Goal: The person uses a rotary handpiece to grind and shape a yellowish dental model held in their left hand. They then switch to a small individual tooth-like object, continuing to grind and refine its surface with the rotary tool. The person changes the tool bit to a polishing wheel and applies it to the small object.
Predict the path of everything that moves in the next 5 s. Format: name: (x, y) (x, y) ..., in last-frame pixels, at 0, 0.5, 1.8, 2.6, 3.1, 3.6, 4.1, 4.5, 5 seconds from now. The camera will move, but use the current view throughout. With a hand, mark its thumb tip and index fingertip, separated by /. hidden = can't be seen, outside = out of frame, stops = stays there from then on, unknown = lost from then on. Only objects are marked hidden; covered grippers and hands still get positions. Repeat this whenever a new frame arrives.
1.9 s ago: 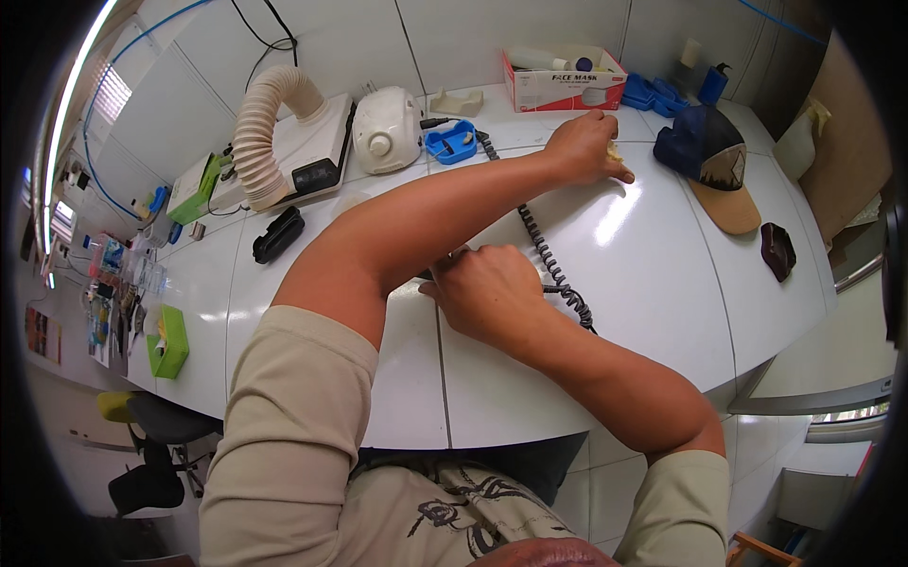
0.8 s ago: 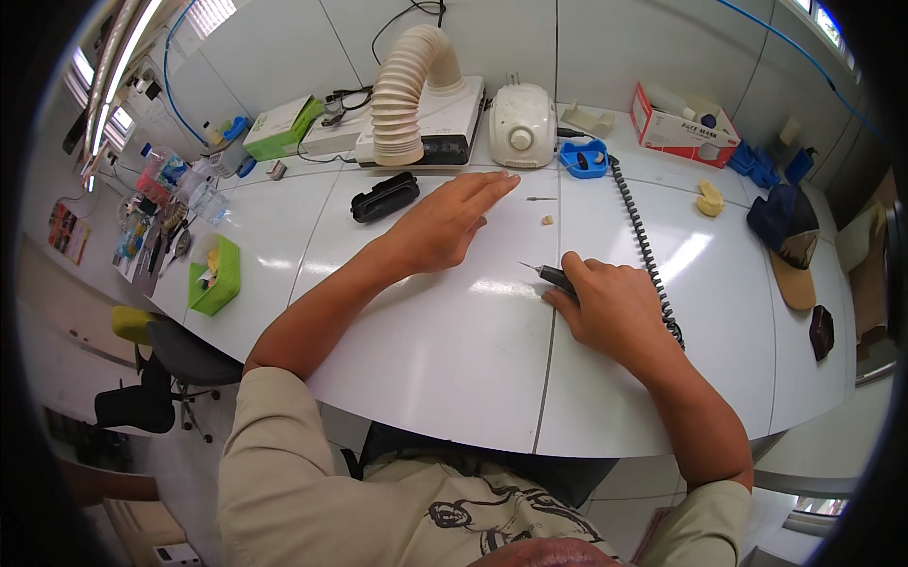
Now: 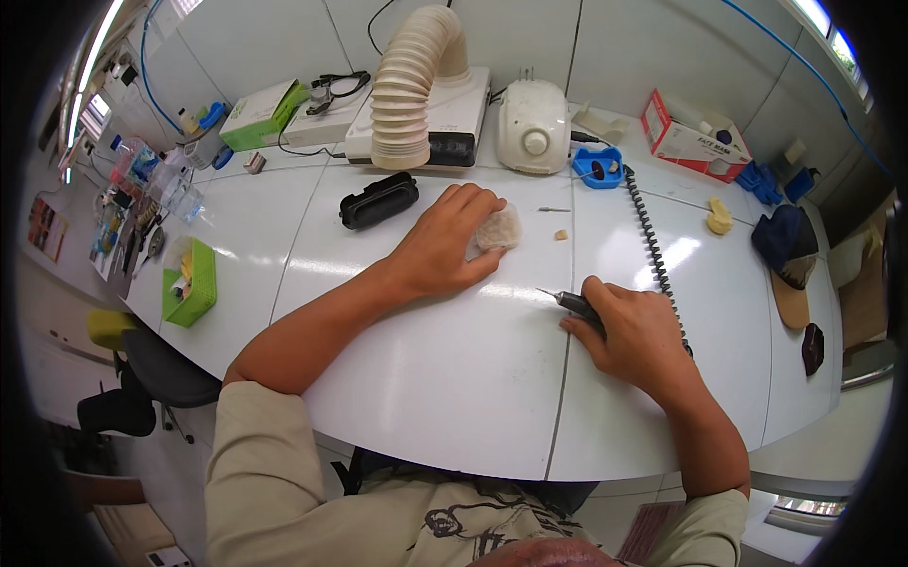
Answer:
black rotary handpiece: (579, 306) (587, 317) (584, 318) (582, 319) (582, 317) (579, 317) (587, 316) (579, 316) (567, 325)
clear plastic box of teeth: (498, 228) (507, 241) (514, 245) (508, 242) (486, 230) stops
small tooth-like crown: hidden hidden hidden hidden hidden (512, 287) (508, 284) (512, 295) (516, 308)
left hand: (492, 253)/(498, 210) (499, 262)/(510, 218) (508, 274)/(519, 201) (501, 233)/(502, 223) (481, 216)/(476, 209) (502, 286)/(495, 277) (507, 298)/(524, 281) (510, 311)/(522, 289) (511, 323)/(519, 301)
right hand: (570, 323)/(596, 309) (570, 323)/(595, 310) (569, 330)/(592, 313) (567, 330)/(592, 311) (568, 330)/(592, 311) (566, 330)/(589, 309) (565, 329)/(591, 310) (564, 326)/(592, 321) (555, 336)/(589, 332)

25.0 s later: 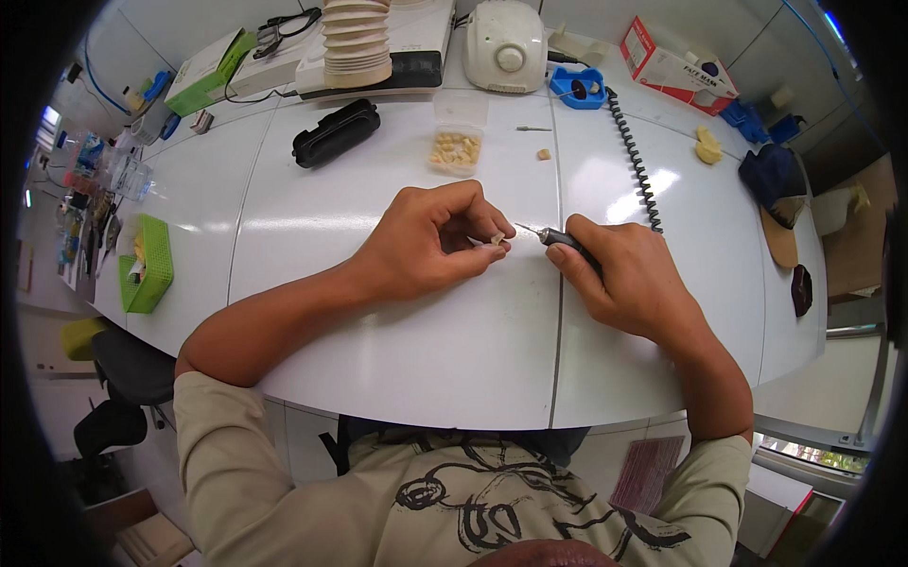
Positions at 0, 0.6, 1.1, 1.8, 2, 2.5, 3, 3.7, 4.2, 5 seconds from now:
black rotary handpiece: (567, 244) (576, 245) (564, 237) (572, 216) (571, 210) (570, 232) (580, 246) (572, 256) stops
left hand: (495, 254)/(484, 237) (496, 257)/(496, 247) (479, 259)/(488, 250) (483, 244)/(496, 230) (479, 240)/(496, 226) stops
right hand: (553, 252)/(583, 259) (559, 250)/(586, 260) (552, 253)/(576, 243) (576, 247)/(578, 202) (577, 238)/(579, 199) (585, 259)/(570, 206) (593, 285)/(557, 220) (587, 295)/(553, 226) stops

